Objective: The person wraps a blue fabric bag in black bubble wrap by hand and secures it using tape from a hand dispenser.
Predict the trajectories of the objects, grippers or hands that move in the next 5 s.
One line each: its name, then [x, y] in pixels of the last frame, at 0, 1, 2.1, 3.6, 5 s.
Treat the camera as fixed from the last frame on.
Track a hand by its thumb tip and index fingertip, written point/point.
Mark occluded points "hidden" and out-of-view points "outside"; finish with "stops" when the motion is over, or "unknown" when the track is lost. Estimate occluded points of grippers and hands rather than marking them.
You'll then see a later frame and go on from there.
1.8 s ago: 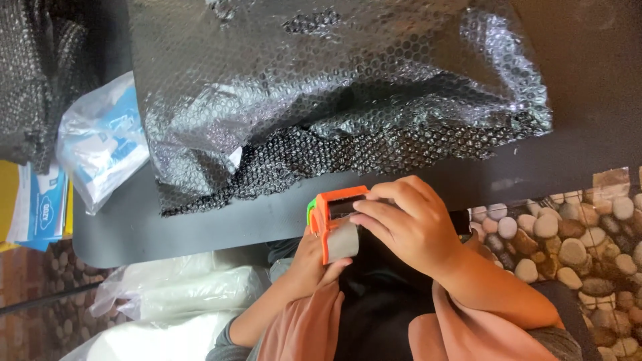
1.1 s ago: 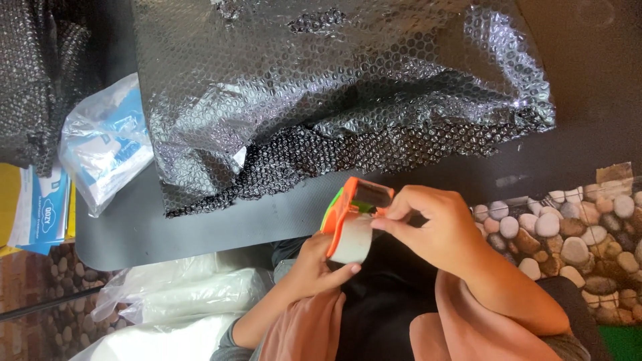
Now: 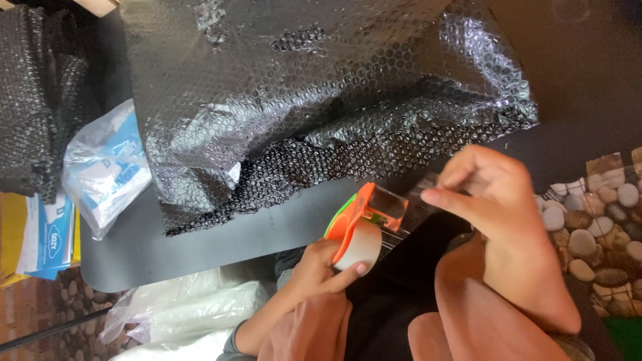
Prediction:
orange tape dispenser: [364, 226] [364, 239] [365, 226] [352, 211] [372, 233]
clear tape strip: [413, 206] [388, 204] [565, 164] [560, 168] [560, 168]
left hand: [364, 265]/[335, 270] [359, 277]/[351, 266] [364, 262]/[349, 258] [360, 259]/[342, 253] [364, 268]/[347, 264]
right hand: [426, 193]/[453, 191] [379, 200]/[408, 202] [568, 164]/[551, 176] [372, 220]/[394, 221] [391, 195]/[414, 191]

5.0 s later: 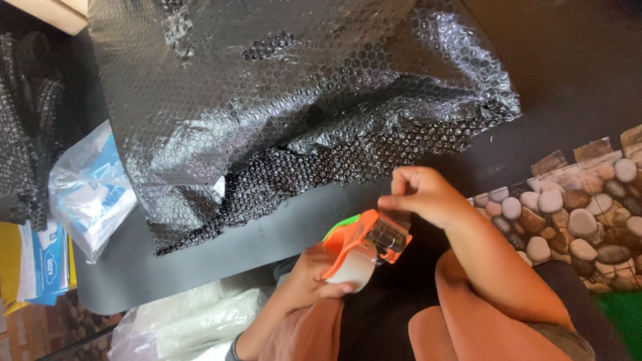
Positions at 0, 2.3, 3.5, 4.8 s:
orange tape dispenser: [361, 248] [129, 250] [115, 260] [115, 260]
blue bag in black bubble wrap: [296, 105] [296, 105] [247, 51] [236, 32]
clear tape strip: [389, 213] [530, 178] [487, 178] [487, 178]
left hand: [355, 285]/[339, 280] [160, 241]/[110, 263] [282, 134]/[266, 109] [230, 84]/[230, 82]
right hand: [380, 203]/[403, 198] [510, 191]/[522, 204] [314, 158]/[318, 150] [264, 128]/[241, 99]

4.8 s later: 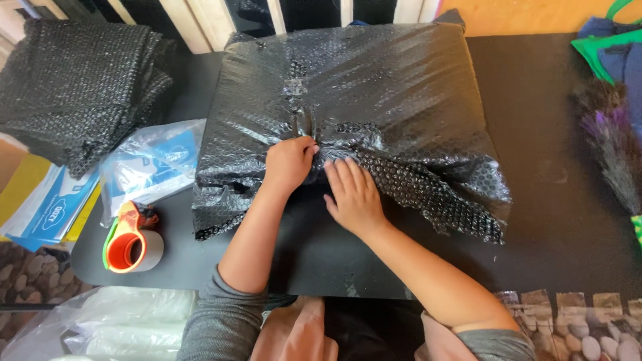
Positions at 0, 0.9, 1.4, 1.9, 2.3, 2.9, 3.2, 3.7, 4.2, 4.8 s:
blue bag in black bubble wrap: [346, 120] [327, 137] [333, 136] [337, 133] [338, 130] [346, 131] [342, 125] [362, 124] [379, 137] [365, 140]
clear tape strip: hidden hidden outside [548, 251] [335, 172] [327, 157] hidden hidden hidden hidden
left hand: [314, 148]/[314, 147] [341, 189]/[333, 165] [343, 191]/[334, 169] [330, 195]/[324, 172] [326, 195]/[319, 178] [329, 195]/[323, 180] [321, 200]/[318, 182] [218, 207]/[201, 193] [263, 249]/[249, 218] [280, 262]/[273, 254]
right hand: [328, 193]/[327, 165] outside outside [510, 251]/[529, 247] [332, 172]/[336, 167] [333, 171]/[330, 144] [327, 198]/[322, 152] [369, 190]/[362, 154] [326, 248]/[305, 234] [330, 239]/[321, 240]

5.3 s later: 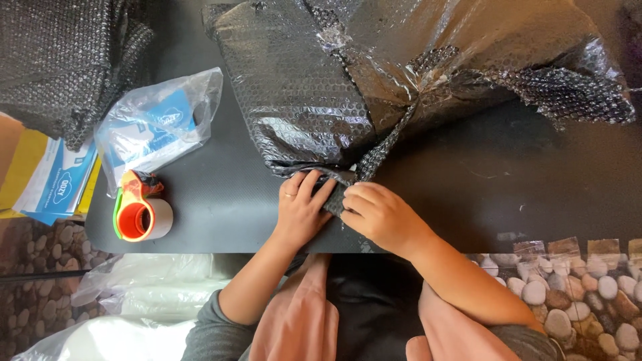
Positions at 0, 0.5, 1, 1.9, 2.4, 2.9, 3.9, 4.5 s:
blue bag in black bubble wrap: [401, 75] [404, 66] [394, 67] [346, 71] [402, 77] [391, 73] [405, 67] [329, 78]
clear tape strip: hidden hidden hidden outside outside [303, 177] hidden hidden
left hand: [326, 206]/[333, 180] [301, 178]/[286, 169] [283, 153]/[277, 155] [266, 151]/[263, 143] [289, 173]/[292, 166] [296, 183]/[285, 177] [355, 212]/[350, 172] [244, 162]/[227, 122]
right hand: [345, 206]/[344, 212] [295, 156]/[292, 155] [343, 141]/[346, 114] outside outside [314, 177]/[311, 168] [435, 182]/[439, 163] [459, 244]/[457, 214]

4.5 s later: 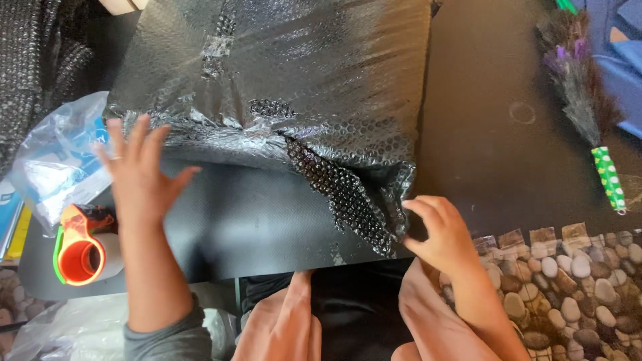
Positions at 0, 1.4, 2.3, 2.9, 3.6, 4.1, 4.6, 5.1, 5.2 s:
blue bag in black bubble wrap: [276, 85] [274, 113] [274, 101] [281, 92] [271, 101] [271, 103] [276, 97] [278, 98] [282, 99]
clear tape strip: hidden hidden hidden [594, 262] [583, 248] [367, 177] [356, 170] stops
left hand: [195, 173]/[174, 132] [325, 243]/[323, 244] [366, 198]/[364, 195] [404, 215]/[378, 178] [418, 213]/[381, 180] [402, 201]/[387, 184] [398, 202]/[396, 186] [396, 263]/[408, 246] [372, 271]/[380, 258]
right hand: [409, 233]/[404, 206] [364, 239]/[349, 218] [374, 216]/[391, 222] [601, 267]/[597, 272] [591, 252]/[595, 255] [379, 182]/[382, 171] [357, 172]/[365, 142] [347, 171]/[349, 157] [349, 173]/[349, 159]

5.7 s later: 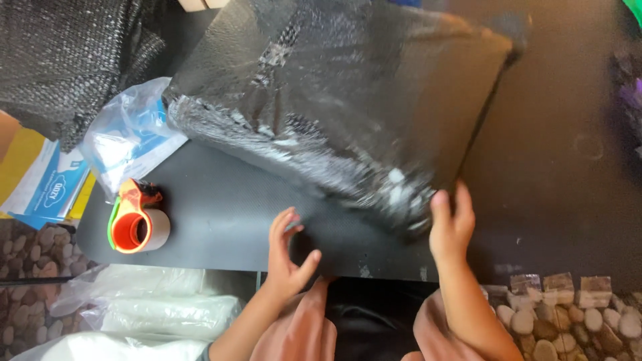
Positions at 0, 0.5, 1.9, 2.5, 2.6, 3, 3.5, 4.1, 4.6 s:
blue bag in black bubble wrap: [341, 105] [300, 120] [381, 133] [356, 136] [357, 138] [364, 138] [361, 136] [367, 136] [374, 145]
left hand: [315, 254]/[293, 222] [333, 264]/[299, 225] [268, 211]/[263, 185] [293, 211]/[314, 205] [292, 206]/[303, 198] [299, 210]/[302, 190] [306, 196]/[289, 175] [283, 165]/[287, 161] [312, 203]/[315, 209]
right hand: [438, 200]/[452, 184] [444, 103]/[452, 85] [532, 185]/[562, 159] [483, 239]/[510, 204] [437, 265]/[444, 256] [363, 249]/[368, 233] [348, 200]/[338, 203] [383, 139]/[386, 138] [416, 218]/[428, 150]

